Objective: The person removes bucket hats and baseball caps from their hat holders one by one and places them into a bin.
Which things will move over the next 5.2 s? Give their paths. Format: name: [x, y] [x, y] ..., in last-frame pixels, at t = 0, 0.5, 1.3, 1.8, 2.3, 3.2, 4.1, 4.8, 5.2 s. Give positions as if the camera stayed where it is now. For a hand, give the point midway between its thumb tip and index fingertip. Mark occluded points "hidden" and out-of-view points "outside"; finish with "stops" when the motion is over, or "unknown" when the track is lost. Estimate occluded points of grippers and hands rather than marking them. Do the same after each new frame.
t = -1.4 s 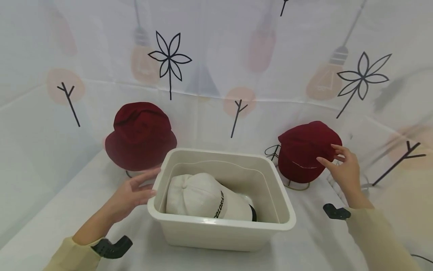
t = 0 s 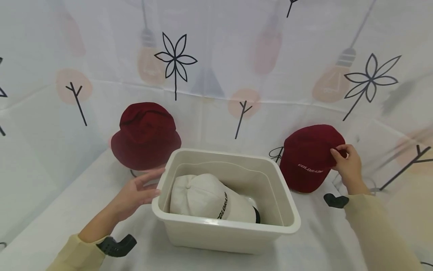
dark red baseball cap: [312, 156] [316, 154] [322, 150] [331, 144] [338, 142] [329, 141] [306, 142] [281, 139] [261, 150]
right hand: [341, 150] [352, 142] [365, 128] [379, 123] [392, 122] [394, 122] [372, 121] [340, 115] [313, 122]

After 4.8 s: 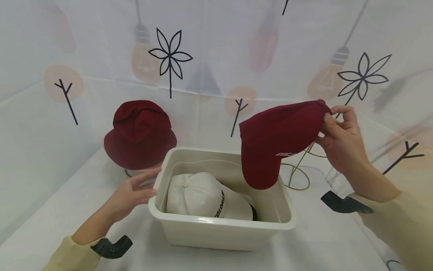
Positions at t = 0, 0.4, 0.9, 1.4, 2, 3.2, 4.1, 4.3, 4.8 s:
dark red baseball cap: [279, 138] [259, 148] [242, 167] [231, 181] [220, 190] [209, 203] [213, 198] stops
right hand: [335, 114] [309, 121] [277, 134] [253, 146] [236, 170] [203, 202] [222, 182] [231, 183] [262, 182]

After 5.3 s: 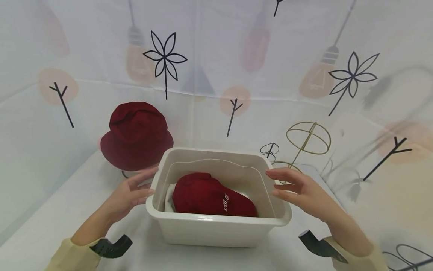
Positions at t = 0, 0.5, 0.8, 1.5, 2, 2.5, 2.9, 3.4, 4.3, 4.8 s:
dark red bucket hat: [137, 136] [137, 136] [137, 136] [137, 136] [137, 136] [137, 136] [137, 136] [139, 136] [138, 134] [138, 122]
left hand: [162, 179] [162, 179] [162, 179] [153, 177] [127, 158] [119, 135] [119, 122] [124, 124] [124, 124] [125, 110]

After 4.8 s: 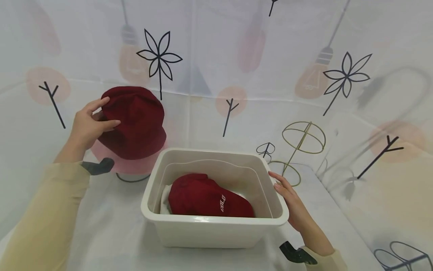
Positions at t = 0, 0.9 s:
dark red bucket hat: [133, 123] [140, 99]
left hand: [119, 110] [121, 87]

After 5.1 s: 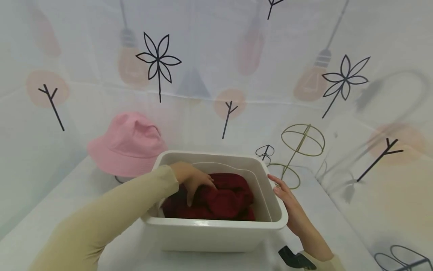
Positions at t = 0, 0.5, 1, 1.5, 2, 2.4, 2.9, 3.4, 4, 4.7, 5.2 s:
dark red bucket hat: [220, 198] [210, 197] stops
pink bucket hat: [129, 145] [129, 145] [129, 145] [129, 145] [129, 145] [129, 145] [129, 145] [136, 142] [136, 139] [132, 126] [137, 112]
left hand: [210, 199] [207, 174] [190, 158] [159, 145] [135, 146] [132, 137] [135, 129] [131, 128] [128, 121] [123, 101] [122, 86]

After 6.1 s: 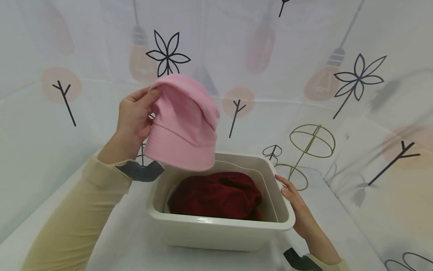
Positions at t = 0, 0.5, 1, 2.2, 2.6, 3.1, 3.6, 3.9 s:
pink bucket hat: [183, 123] [209, 146] [221, 166] [230, 186] [228, 192] [226, 192] [234, 195] [234, 194]
left hand: [168, 86] [198, 109] [215, 141] [230, 202] [226, 203] [237, 193] [245, 202] [243, 205]

